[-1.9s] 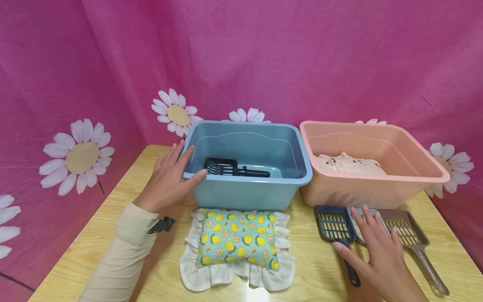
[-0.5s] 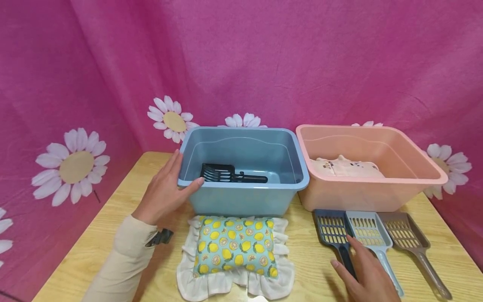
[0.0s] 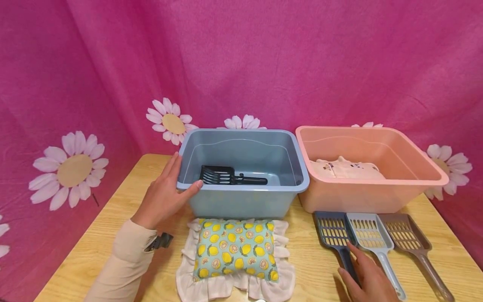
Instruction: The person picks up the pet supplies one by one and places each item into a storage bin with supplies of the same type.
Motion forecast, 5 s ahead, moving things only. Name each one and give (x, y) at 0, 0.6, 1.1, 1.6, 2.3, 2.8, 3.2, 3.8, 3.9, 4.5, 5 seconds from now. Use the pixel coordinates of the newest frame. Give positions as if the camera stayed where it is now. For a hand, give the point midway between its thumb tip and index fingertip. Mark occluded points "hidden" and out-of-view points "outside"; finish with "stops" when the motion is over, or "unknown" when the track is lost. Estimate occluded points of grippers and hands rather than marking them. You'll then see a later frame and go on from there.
right hand: (340, 250) (342, 254) (342, 255) (342, 256) (349, 255) (348, 249) (348, 248) (352, 247) (354, 248) (355, 245) (358, 243)

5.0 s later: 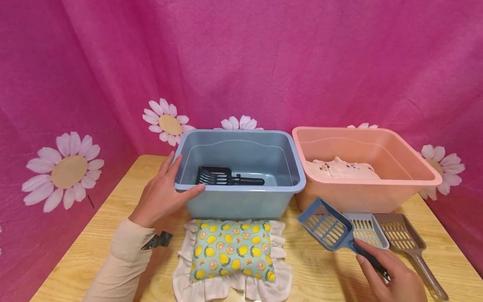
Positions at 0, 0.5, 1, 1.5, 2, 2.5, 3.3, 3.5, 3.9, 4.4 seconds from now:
dark blue litter scoop: (335, 232) (340, 230) (333, 231) (330, 232) (328, 212) (321, 190) (295, 170) (290, 165) (283, 160) (270, 152)
right hand: (354, 243) (361, 240) (356, 243) (359, 242) (356, 227) (350, 206) (322, 183) (316, 176) (308, 169) (294, 159)

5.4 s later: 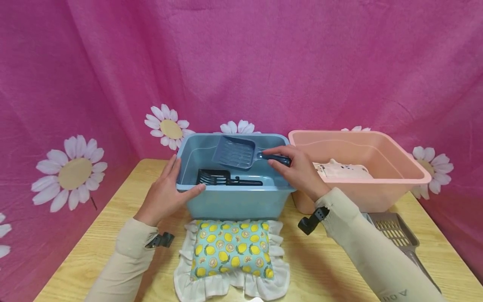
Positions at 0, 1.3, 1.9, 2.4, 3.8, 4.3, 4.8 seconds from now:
dark blue litter scoop: (244, 154) (233, 161) (230, 167) (228, 175) hidden hidden hidden
right hand: (268, 157) (255, 161) (254, 165) (252, 170) (247, 173) stops

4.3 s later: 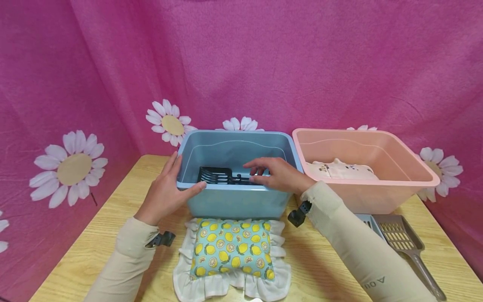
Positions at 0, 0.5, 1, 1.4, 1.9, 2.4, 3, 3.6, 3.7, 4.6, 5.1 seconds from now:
right hand: (249, 173) (250, 173) (252, 169) (264, 168) (283, 173) (301, 186) (324, 194) (337, 195) (338, 197) (339, 209) (348, 217)

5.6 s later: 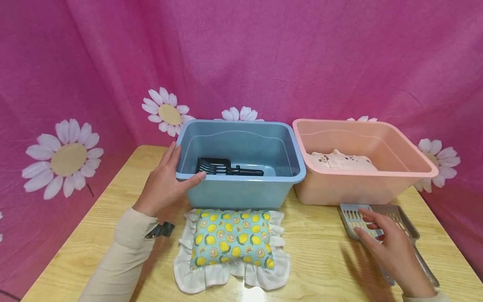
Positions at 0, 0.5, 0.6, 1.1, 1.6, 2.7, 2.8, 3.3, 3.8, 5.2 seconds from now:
right hand: (355, 216) (361, 224) (363, 225) (363, 231) (362, 236) (370, 239) (369, 239) (368, 240) (372, 238) (377, 238)

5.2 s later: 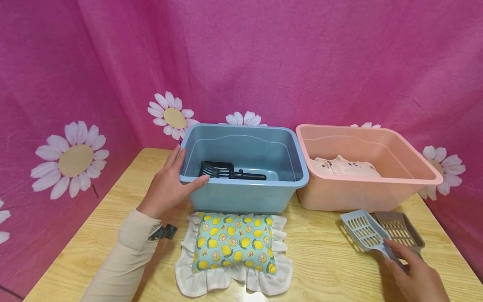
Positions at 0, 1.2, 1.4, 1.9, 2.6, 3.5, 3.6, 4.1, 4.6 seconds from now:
light blue litter scoop: (370, 237) (378, 231) (378, 230) (377, 228) (377, 225) (376, 218) (376, 215) (369, 202) (358, 193)
right hand: (381, 245) (392, 242) (392, 242) (393, 239) (394, 235) (395, 229) (394, 227) (387, 217) (374, 206)

